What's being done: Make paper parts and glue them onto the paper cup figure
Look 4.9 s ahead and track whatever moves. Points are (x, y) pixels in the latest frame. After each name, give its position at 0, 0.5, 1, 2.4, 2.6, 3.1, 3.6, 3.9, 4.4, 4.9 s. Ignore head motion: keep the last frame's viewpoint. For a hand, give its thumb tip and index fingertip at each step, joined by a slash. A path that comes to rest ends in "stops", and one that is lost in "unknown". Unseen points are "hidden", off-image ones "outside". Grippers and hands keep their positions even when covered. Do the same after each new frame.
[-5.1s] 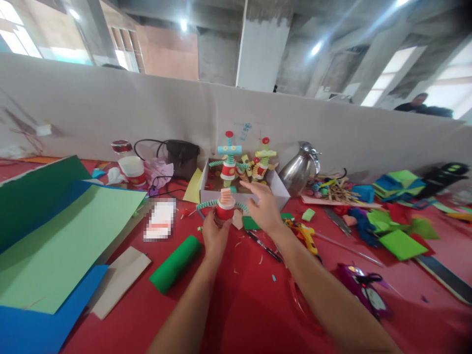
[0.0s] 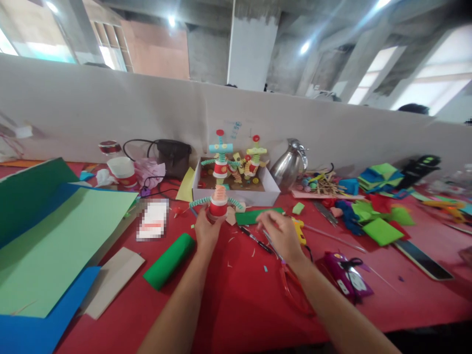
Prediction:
right hand: (261, 215)/(258, 224) (230, 188)/(223, 187) (217, 198)/(212, 199) (213, 199)/(214, 199) (214, 198)/(212, 198) (241, 179)/(235, 179) (298, 210)/(297, 209) (296, 230)/(298, 227) (266, 203)/(262, 201) (218, 194)/(216, 195)

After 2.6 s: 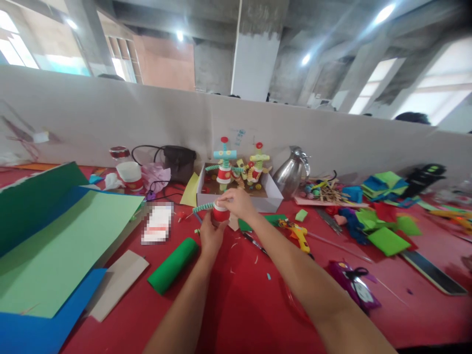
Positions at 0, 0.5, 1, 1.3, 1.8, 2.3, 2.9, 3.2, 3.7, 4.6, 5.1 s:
right hand: (218, 203)/(216, 203) (245, 185)/(240, 184) (302, 216)/(300, 216) (300, 237)/(301, 234) (269, 209)/(266, 206) (223, 199)/(220, 200) (223, 202)/(221, 204) (223, 203)/(222, 204) (223, 202)/(221, 206) (224, 197)/(220, 198) (283, 196)/(277, 204)

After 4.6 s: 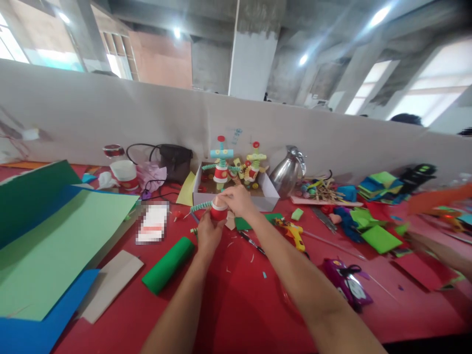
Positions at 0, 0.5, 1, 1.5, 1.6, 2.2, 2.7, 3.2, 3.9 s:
green paper tube: (168, 265) (168, 265) (168, 265) (168, 265) (168, 265) (168, 265) (168, 265) (183, 244) (191, 258)
yellow hot glue gun: (295, 233) (293, 231) (292, 229) (293, 228) (295, 226) (293, 205) (263, 190) (277, 202) (267, 254)
left hand: (223, 219)/(213, 207) (224, 219)/(213, 207) (214, 226)/(208, 217) (200, 206)/(204, 199) (203, 203)/(208, 194) (215, 207)/(225, 202) (217, 208)/(224, 205) (193, 235)/(196, 221) (176, 276)/(186, 270)
right hand: (220, 196)/(217, 197) (278, 195)/(272, 203) (293, 235)/(299, 232) (293, 235)/(295, 233) (295, 231)/(296, 232) (285, 214)/(291, 210) (257, 200)/(263, 194) (272, 206)/(274, 203) (264, 263)/(265, 264)

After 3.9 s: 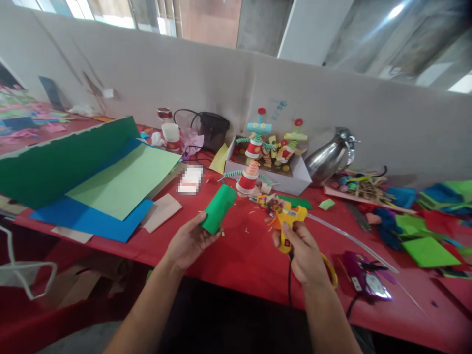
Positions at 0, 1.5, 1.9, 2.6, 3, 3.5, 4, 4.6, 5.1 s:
green paper tube: (218, 208) (228, 215) (228, 214) (228, 214) (228, 215) (229, 215) (228, 216) (221, 185) (260, 168)
yellow hot glue gun: (288, 217) (271, 225) (272, 225) (275, 221) (278, 217) (273, 227) (277, 220) (320, 204) (312, 201)
left hand: (207, 215)/(213, 215) (221, 222)/(222, 213) (222, 222)/(222, 213) (222, 223)/(222, 213) (221, 223)/(221, 212) (220, 224)/(221, 212) (218, 223)/(222, 216) (212, 191)/(212, 186) (245, 158)/(245, 153)
right hand: (284, 223)/(283, 226) (273, 236)/(269, 240) (274, 236)/(270, 238) (276, 232)/(272, 235) (280, 230)/(274, 230) (278, 235)/(274, 241) (281, 228)/(277, 234) (319, 205)/(314, 210) (273, 160)/(263, 155)

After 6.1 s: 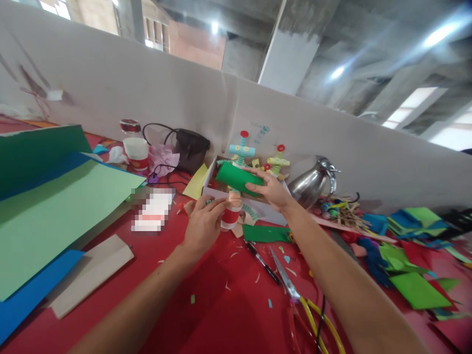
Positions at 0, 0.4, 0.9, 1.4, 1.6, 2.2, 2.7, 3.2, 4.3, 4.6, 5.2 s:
green paper tube: (240, 179) (238, 184) (240, 191) (236, 194) (236, 194) (241, 188) (246, 182) (240, 190) (237, 190) (240, 186) (239, 186)
left hand: (217, 213)/(232, 204) (216, 213)/(232, 203) (217, 213)/(234, 205) (202, 202)/(213, 183) (214, 203)/(233, 181) (218, 203)/(232, 171) (214, 221)/(207, 203) (240, 223)/(226, 208) (238, 222)/(228, 215) stops
right hand: (246, 186)/(242, 168) (242, 193)/(238, 174) (244, 201)/(240, 181) (241, 204)/(235, 188) (241, 204)/(234, 187) (244, 203)/(239, 177) (249, 195)/(246, 168) (242, 187)/(231, 178) (240, 189)/(231, 178) (262, 170)/(252, 164) (254, 197)/(252, 193)

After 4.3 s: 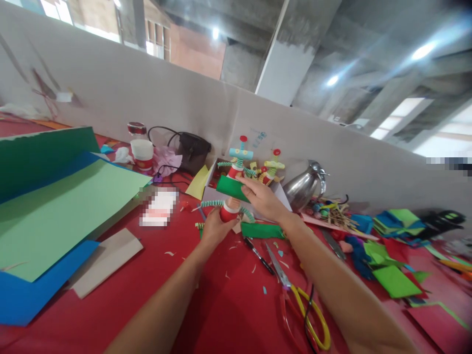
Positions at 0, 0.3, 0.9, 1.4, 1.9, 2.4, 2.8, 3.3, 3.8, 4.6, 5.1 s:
right hand: (240, 188)/(231, 178) (259, 173)/(251, 167) (252, 195)/(250, 192) (243, 203)/(240, 200) (238, 210)/(236, 211) (237, 211)/(235, 209) (238, 210)/(235, 210) (237, 210)/(235, 209) (243, 204)/(242, 199) (253, 194)/(248, 194) (242, 203)/(238, 205)

